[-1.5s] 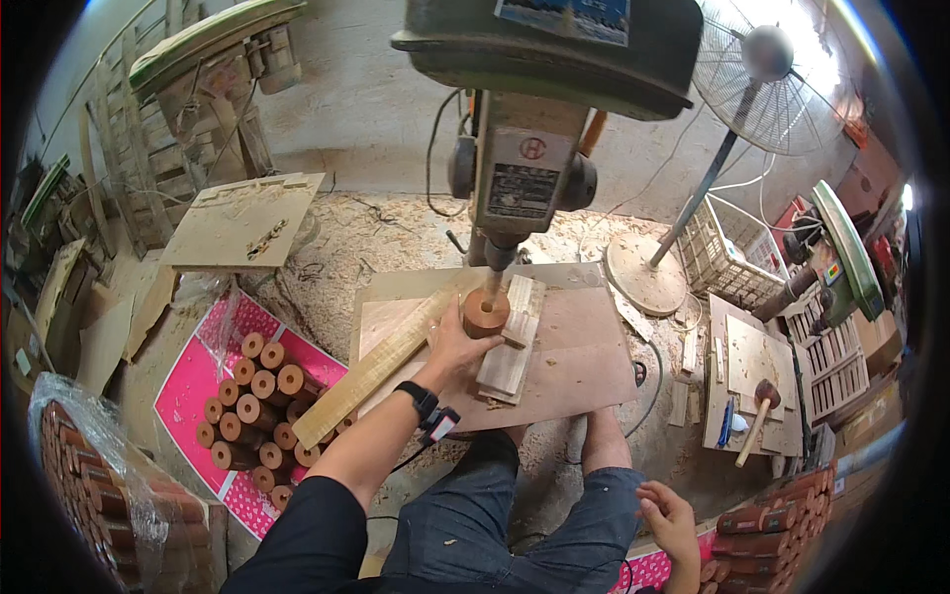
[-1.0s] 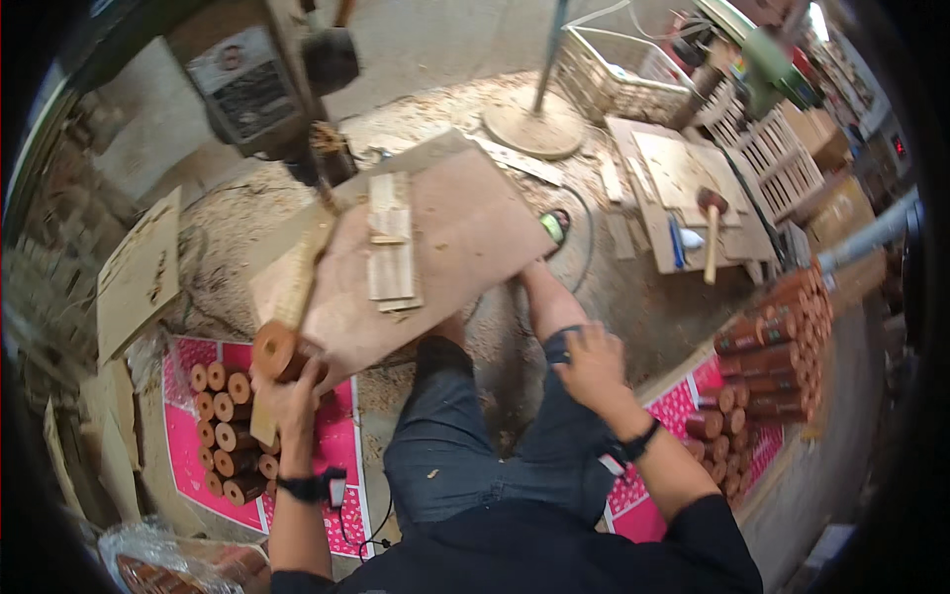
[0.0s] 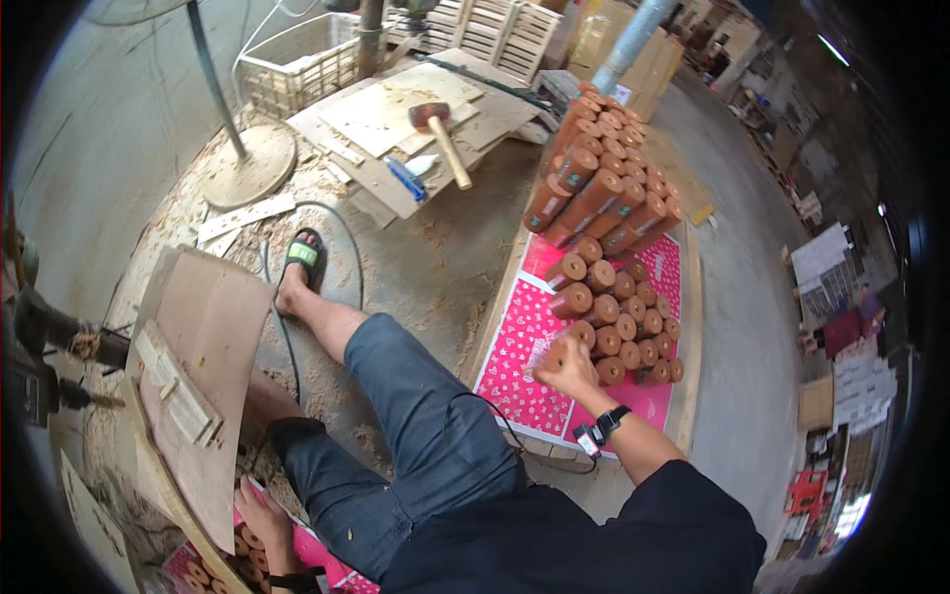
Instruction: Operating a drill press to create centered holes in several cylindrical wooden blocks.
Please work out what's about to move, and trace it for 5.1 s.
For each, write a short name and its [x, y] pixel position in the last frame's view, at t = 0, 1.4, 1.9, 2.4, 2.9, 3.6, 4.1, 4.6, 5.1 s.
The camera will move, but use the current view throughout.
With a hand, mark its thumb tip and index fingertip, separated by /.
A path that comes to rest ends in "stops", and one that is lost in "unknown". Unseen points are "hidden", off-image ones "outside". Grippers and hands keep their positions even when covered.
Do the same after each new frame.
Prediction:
brown cylindrical wooden block: hidden [292, 573] [308, 570] [232, 555] [186, 493] [186, 489] [183, 489] [183, 489] [186, 501]
left hand: [275, 495]/[249, 474] [315, 588]/outside [299, 564]/[298, 574] [254, 562]/[211, 557] [202, 489]/[167, 496] [205, 488]/[170, 495] [203, 485]/[166, 494] [202, 483]/[167, 494] [102, 470]/[88, 461]
right hand: [541, 374]/[564, 338] [380, 348]/[371, 336] [424, 330]/[413, 317] [316, 475]/[299, 458] [362, 354]/[356, 331] [370, 321]/[371, 298] [364, 325]/[374, 305] [371, 322]/[377, 310] [370, 328]/[374, 315]

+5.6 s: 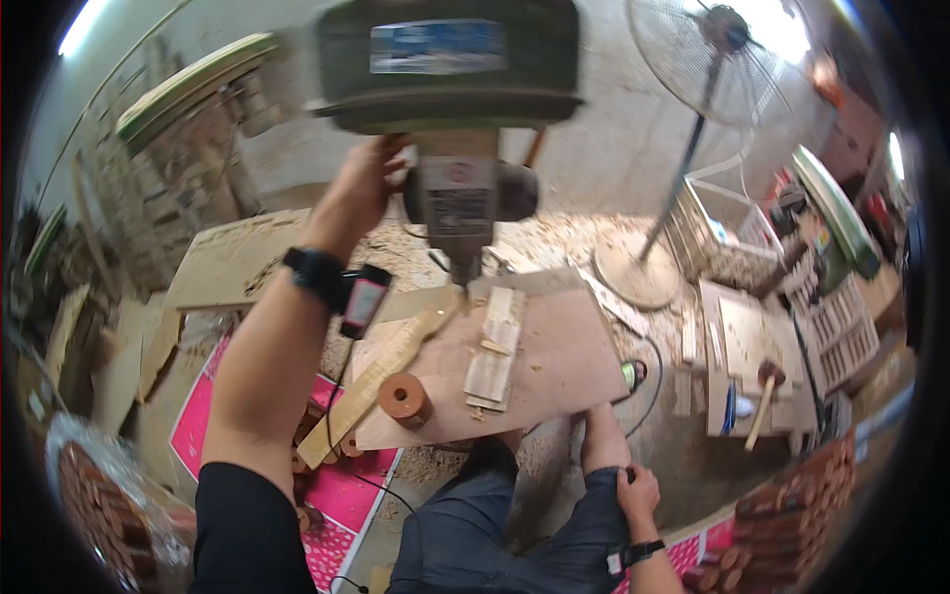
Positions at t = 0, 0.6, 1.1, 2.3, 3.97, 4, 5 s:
brown cylindrical wooden block: [405, 399] [405, 399] [405, 399] [459, 330] stops
long flat wooden stick: [371, 383] [371, 383] [375, 372] [368, 387] [447, 408] [448, 409] [453, 398]
orange drill press feed handle: [534, 147] [534, 147] [534, 147] [534, 147] hidden hidden [589, 164]
left hand: [391, 122]/[409, 130] [396, 129]/[403, 141] [384, 398]/[366, 360] [472, 357]/[446, 334] [462, 471]/[446, 467] [462, 471]/[445, 467] [469, 469]/[454, 470]
right hand: [623, 473]/[631, 469] [625, 467]/[630, 464] [628, 468]/[632, 467] [628, 469]/[631, 468] [611, 110]/[592, 112] [606, 89]/[583, 91] [658, 115]/[625, 121]

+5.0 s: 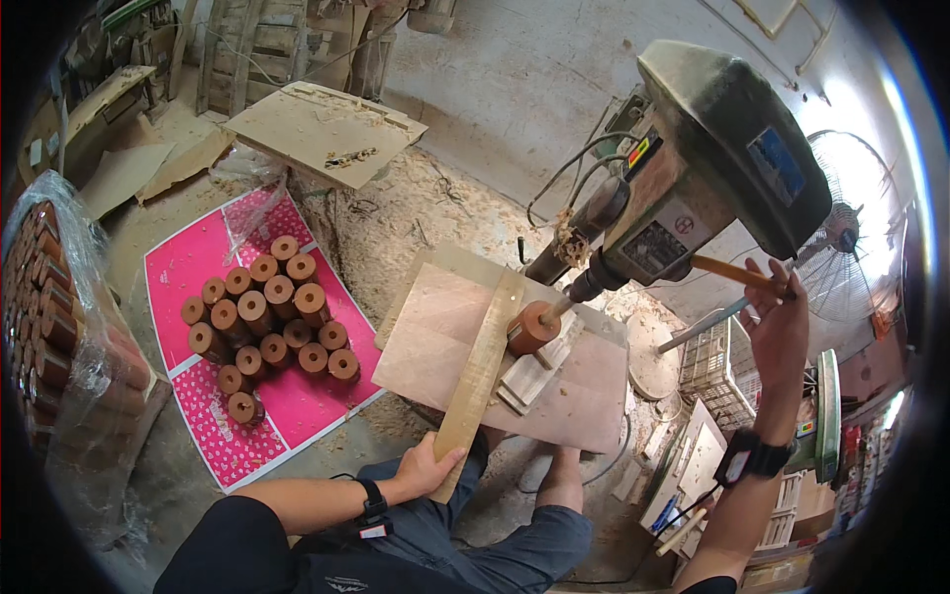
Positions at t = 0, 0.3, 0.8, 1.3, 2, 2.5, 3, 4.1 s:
orange drill press feed handle: [738, 275] [723, 303] [653, 328] hidden hidden hidden hidden hidden
right hand: [794, 276]/[771, 262] [767, 324]/[749, 303] [638, 367]/[631, 361] [660, 264]/[672, 243] [770, 233]/[772, 216] [763, 233]/[770, 217] [657, 266]/[646, 267] [733, 218]/[726, 218]

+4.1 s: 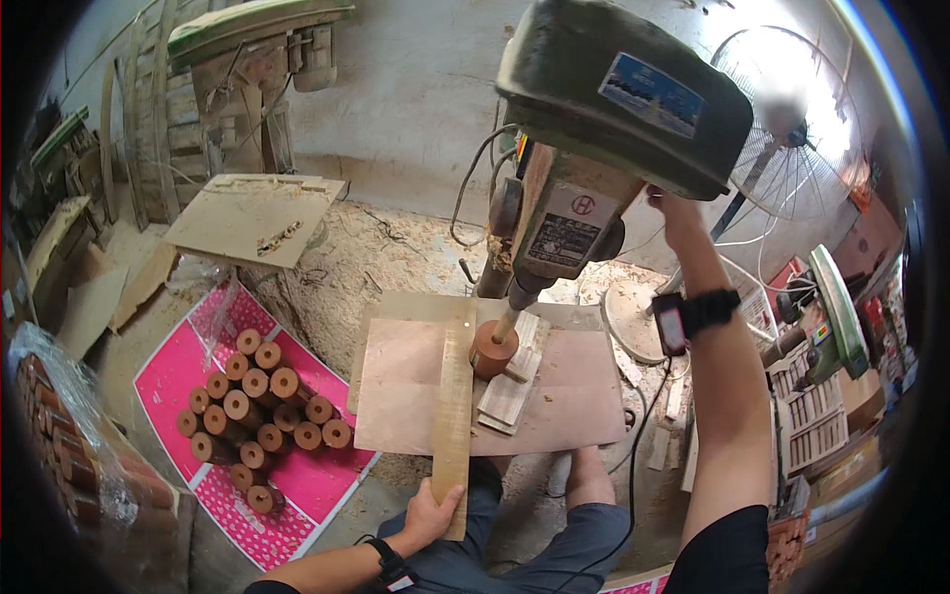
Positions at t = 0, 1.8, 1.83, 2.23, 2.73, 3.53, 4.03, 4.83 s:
brown cylindrical wooden block: [494, 347] [577, 566] [600, 576] outside outside hidden hidden hidden
brown cylindrical wooden block: [337, 434] [337, 434] [337, 434] [337, 434] [337, 434] [337, 434] [344, 434] [402, 506]
long flat wooden stick: [453, 419] [384, 352] stops
left hand: [461, 488]/[442, 487] [535, 577]/[577, 542] [539, 579]/[586, 546] [497, 510]/[508, 483] [427, 483]/[411, 459] [300, 492]/[279, 479] [343, 435]/[336, 412] [421, 529]/[392, 465]
right hand: [659, 165]/[653, 168] [568, 588]/[624, 554] [585, 590]/[636, 564] outside outside [648, 540]/[660, 529] [598, 556]/[616, 532] [429, 537]/[436, 485]

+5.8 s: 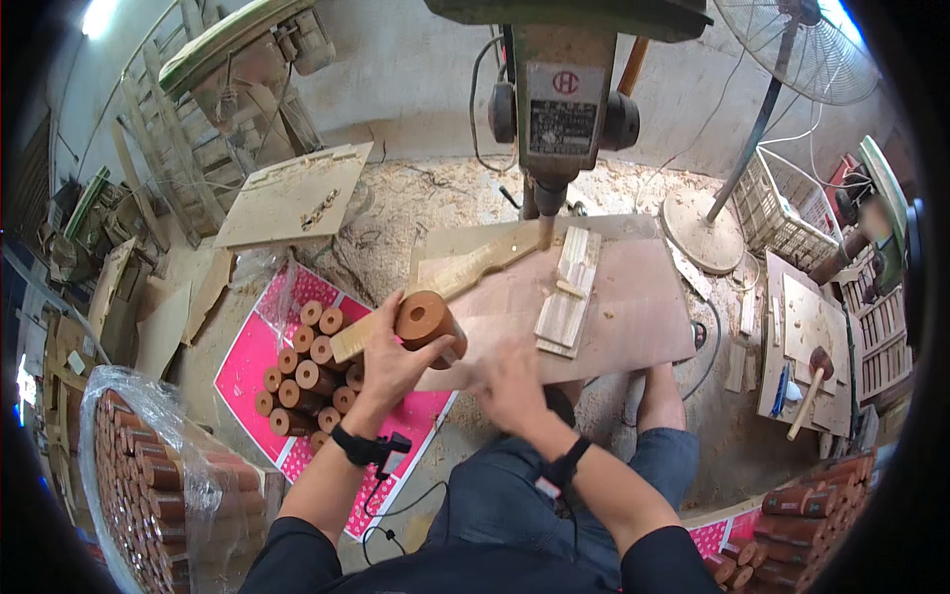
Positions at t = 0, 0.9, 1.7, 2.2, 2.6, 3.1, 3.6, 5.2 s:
brown cylindrical wooden block: [429, 327] [529, 274] [541, 267] stops
long flat wooden stick: [457, 278] [457, 278] [427, 310] [508, 348] stops
orange drill press feed handle: [632, 67] [632, 67] [632, 67] [632, 67] [632, 73] [676, 131] [635, 195] hidden
left hand: [448, 341]/[400, 290] [537, 302]/[511, 266] [364, 348]/[348, 357] [521, 427]/[523, 430] stops
right hand: [479, 386]/[489, 361] [679, 453]/[684, 446] [684, 437]/[694, 424] [715, 149]/[708, 147] [703, 21]/[654, 28] [746, 132]/[694, 121] [633, 234]/[635, 227] [642, 74]/[637, 70]

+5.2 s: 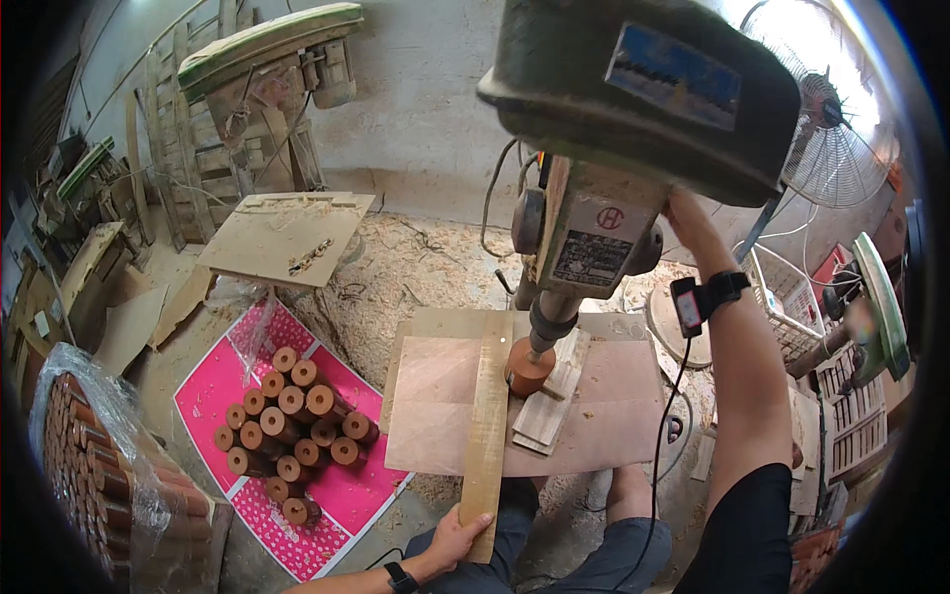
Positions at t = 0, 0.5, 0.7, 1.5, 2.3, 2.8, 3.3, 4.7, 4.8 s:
brown cylindrical wooden block: [528, 365] [528, 365] [528, 365] [528, 365] [528, 366] [471, 426] outside hidden hidden
long flat wooden stick: [487, 434] [489, 431] [490, 433] [487, 433] [419, 370] stops
orange drill press feed handle: hidden [641, 317] [663, 323] hidden [651, 186] hidden hidden hidden hidden
left hand: [489, 514]/[482, 510] [494, 515]/[486, 509] [494, 514]/[488, 508] [492, 512]/[483, 506] [514, 398]/[490, 349] [484, 444]/[457, 403] [557, 567]/[603, 526] [368, 453]/[332, 450] [368, 463]/[339, 454]
right hand: [661, 179]/[657, 174] [645, 335]/[625, 346] [675, 374]/[659, 386] [674, 176]/[663, 203] [663, 557]/[661, 550] [612, 576]/[627, 551] outside/[698, 586] outside/[566, 591] [590, 587]/[599, 571]

